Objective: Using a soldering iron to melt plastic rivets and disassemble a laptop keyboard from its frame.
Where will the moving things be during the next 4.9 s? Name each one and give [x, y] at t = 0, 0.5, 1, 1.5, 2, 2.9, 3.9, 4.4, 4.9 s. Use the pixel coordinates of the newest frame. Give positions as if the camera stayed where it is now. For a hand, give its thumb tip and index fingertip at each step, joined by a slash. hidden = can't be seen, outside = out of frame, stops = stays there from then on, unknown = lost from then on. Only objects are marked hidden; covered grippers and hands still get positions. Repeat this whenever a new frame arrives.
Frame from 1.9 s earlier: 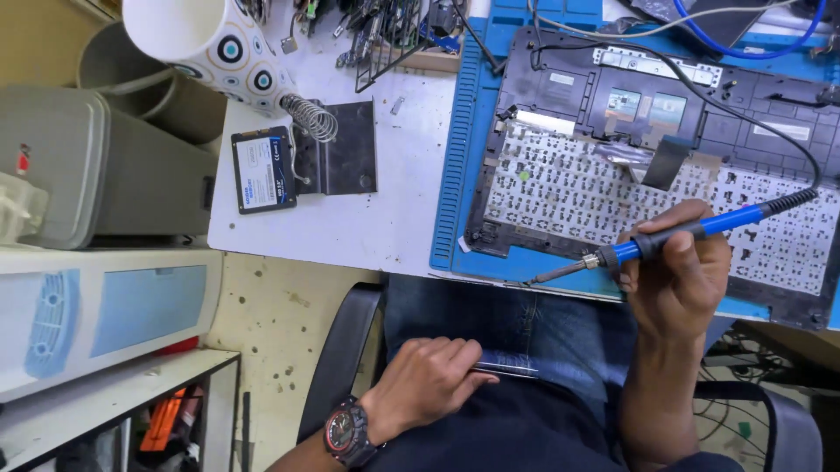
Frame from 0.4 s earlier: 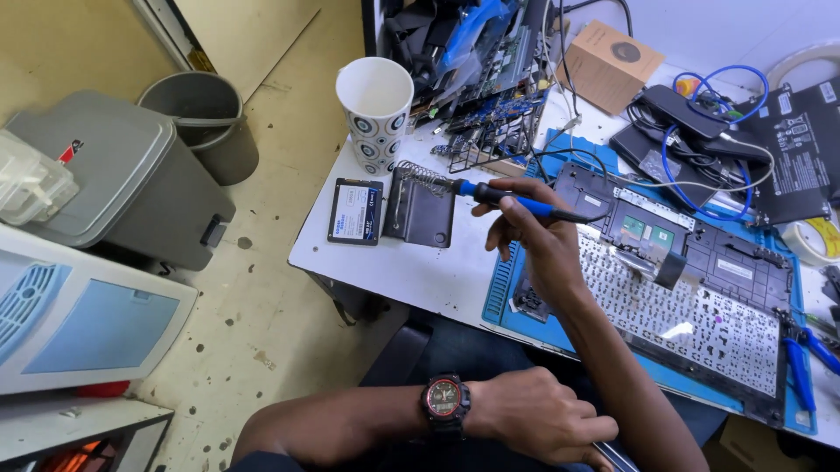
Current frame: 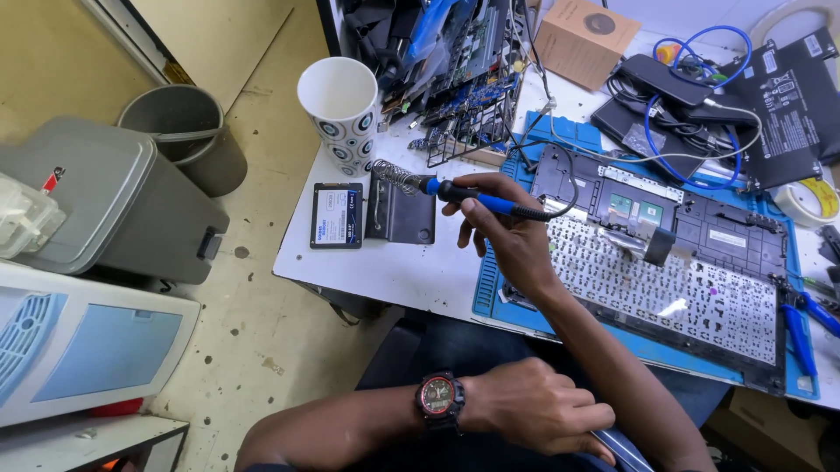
blue and black soldering iron: [453, 193] [503, 205] [680, 300] [621, 322] [604, 351] [594, 368] [593, 364] [597, 383] [593, 353]
metal tweezers: [617, 448] [621, 449] [637, 447] [623, 419] [613, 437] [611, 429] [608, 427] [607, 430] [608, 435]
left hand: [602, 455]/[590, 421] [605, 454]/[584, 418] [629, 447]/[586, 415] [616, 412]/[580, 402] [603, 421]/[576, 419] [601, 416]/[573, 413] [595, 412]/[571, 413] [597, 416]/[572, 415] [595, 417]/[568, 419]
right hand: [465, 207]/[459, 187] [524, 210]/[512, 196] [681, 304]/[683, 291] [613, 344]/[623, 307] [619, 368]/[598, 346] [604, 381]/[590, 365] [601, 374]/[593, 358] [614, 397]/[594, 374] [605, 378]/[590, 347]

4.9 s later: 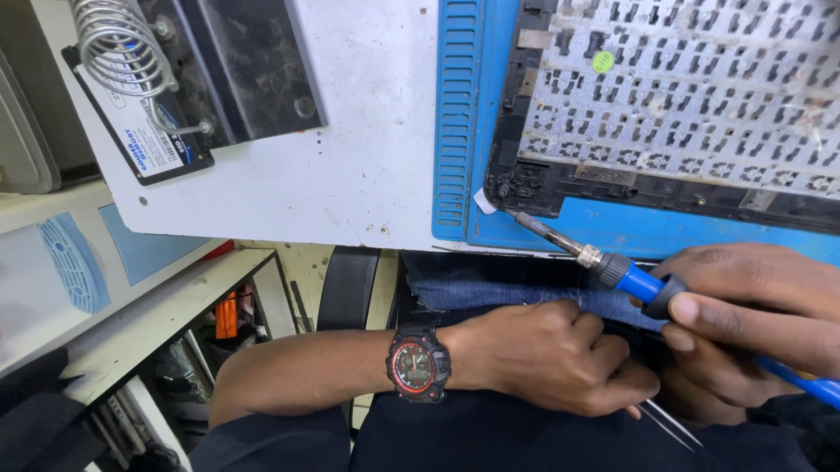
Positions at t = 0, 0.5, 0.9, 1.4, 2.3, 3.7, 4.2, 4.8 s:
metal tweezers: [661, 418] [656, 440] [653, 439] [654, 437] [654, 434] [655, 426] [653, 425] [628, 462]
left hand: [646, 383]/[602, 376] [644, 399]/[601, 390] [634, 385]/[597, 391] [636, 388]/[598, 388] [638, 388]/[597, 386] [635, 378]/[594, 385] [638, 396]/[595, 384] [603, 388]/[581, 412]
right hand: [683, 340]/[662, 295] [681, 331]/[662, 283] [680, 339]/[663, 294] [682, 341]/[664, 291] [684, 339]/[661, 282] [693, 334]/[669, 267] [694, 336]/[663, 271] [668, 318]/[662, 279]

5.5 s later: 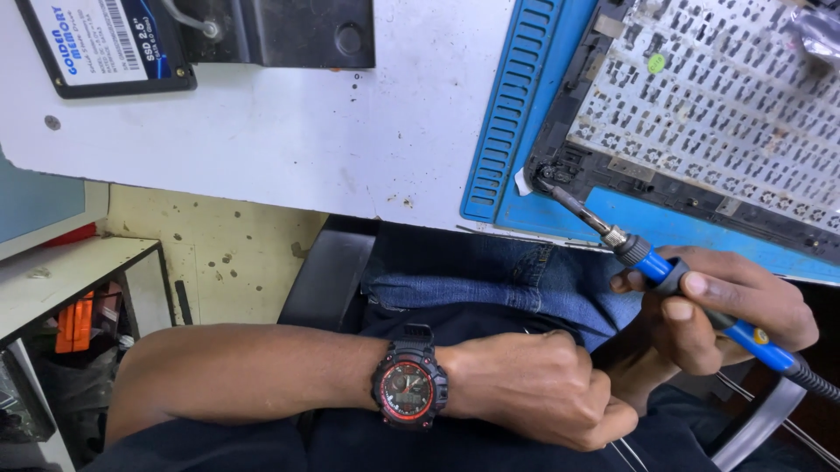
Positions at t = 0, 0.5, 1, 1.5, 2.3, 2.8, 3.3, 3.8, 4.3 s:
blue and black soldering iron: [673, 278] [676, 281] [683, 281] [682, 282] [752, 229] [732, 224] [739, 222] [741, 222] [771, 221]
metal tweezers: [625, 451] [626, 452] [625, 448] [623, 447] [619, 440] [619, 440] [620, 438] [622, 433] [624, 431]
left hand: [594, 383]/[575, 407] [589, 381]/[574, 407] [598, 380]/[575, 403] [598, 382]/[576, 404] [576, 368]/[565, 398] [584, 379]/[570, 398] [591, 380]/[574, 397] [588, 369]/[572, 395] [589, 369]/[571, 394]
right hand: [676, 279]/[623, 281] [684, 278]/[617, 285] [693, 276]/[614, 289] [694, 278]/[608, 291] [761, 255]/[780, 223] [735, 249]/[753, 224] [750, 252]/[767, 219] [756, 247]/[765, 212] [798, 239]/[795, 206]

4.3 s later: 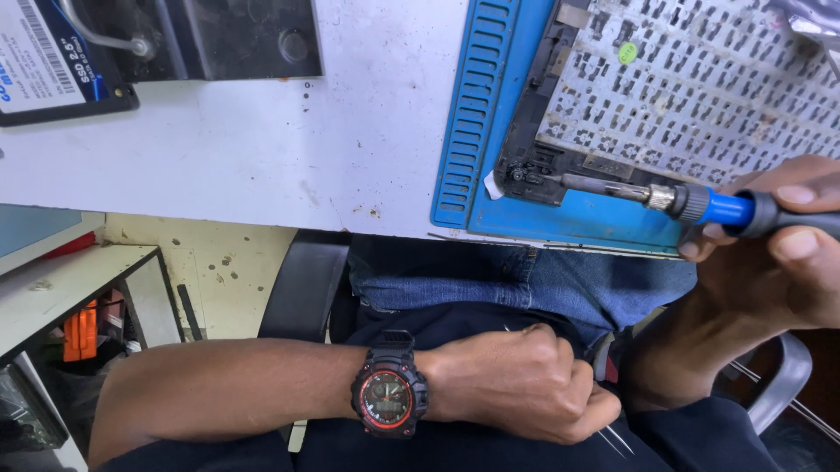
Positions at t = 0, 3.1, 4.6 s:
blue and black soldering iron: [761, 215] outside outside
metal tweezers: [613, 437] [620, 387] [628, 348]
left hand: [577, 372]/[559, 399] [583, 415]/[572, 409] [587, 388]/[571, 397]
right hand: [790, 234]/[787, 198] outside outside

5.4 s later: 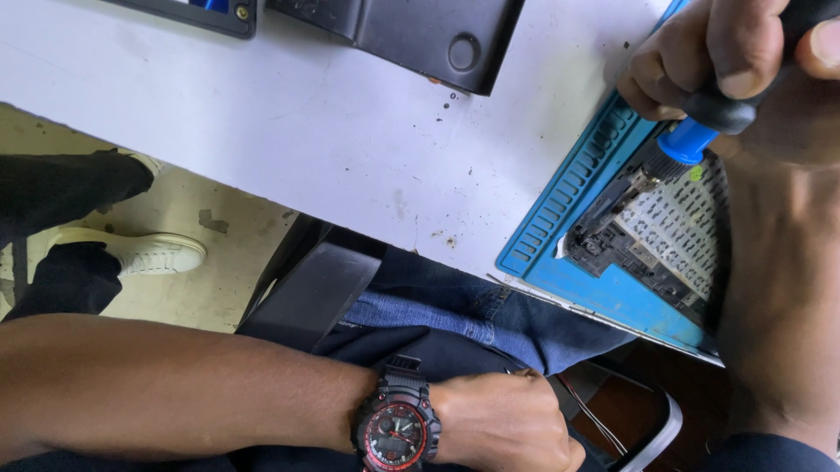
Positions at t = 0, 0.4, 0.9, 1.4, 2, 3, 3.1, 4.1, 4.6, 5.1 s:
blue and black soldering iron: [718, 110] [713, 118] [741, 132] [824, 132] outside [676, 165] [677, 165] [696, 163] outside outside
metal tweezers: [587, 413] [588, 414] [588, 416] [587, 419] [588, 434] [583, 434] [583, 433] [582, 430] [584, 452] outside
left hand: [548, 447]/[534, 450] [547, 446]/[532, 452] [541, 440]/[533, 446] [557, 460]/[535, 446] [547, 445]/[530, 439] [543, 440]/[529, 444] [544, 439]/[530, 444] [547, 442]/[531, 445] [540, 435]/[520, 443] [519, 450]/[499, 450]
right hand: [809, 49]/[754, 84] [800, 61]/[738, 92] outside/[773, 111] outside outside [738, 99]/[691, 129] [737, 101]/[690, 129] [756, 111]/[726, 121] unknown

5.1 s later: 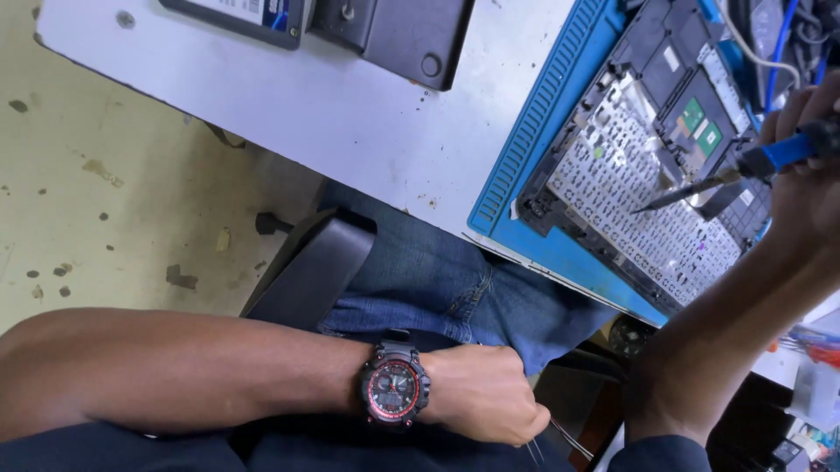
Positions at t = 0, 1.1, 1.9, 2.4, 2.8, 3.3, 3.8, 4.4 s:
blue and black soldering iron: [814, 140] [600, 297] [574, 312] [570, 312] [574, 310] [594, 305] [591, 299] [574, 321]
metal tweezers: [563, 434] [536, 434] [538, 425] [546, 417] stops
left hand: [516, 410]/[498, 412] [519, 403]/[503, 403] [525, 386]/[526, 374] [544, 371]/[571, 328] [542, 373]/[569, 331] [526, 376]/[524, 373] [535, 380]/[540, 361] [528, 375]/[540, 361]
right hand: outside/[820, 138] [600, 294]/[623, 308] [579, 313]/[557, 303] [580, 309]/[539, 313] [567, 312]/[546, 307] [600, 313]/[622, 306] [599, 307]/[618, 306] [586, 313]/[548, 312]

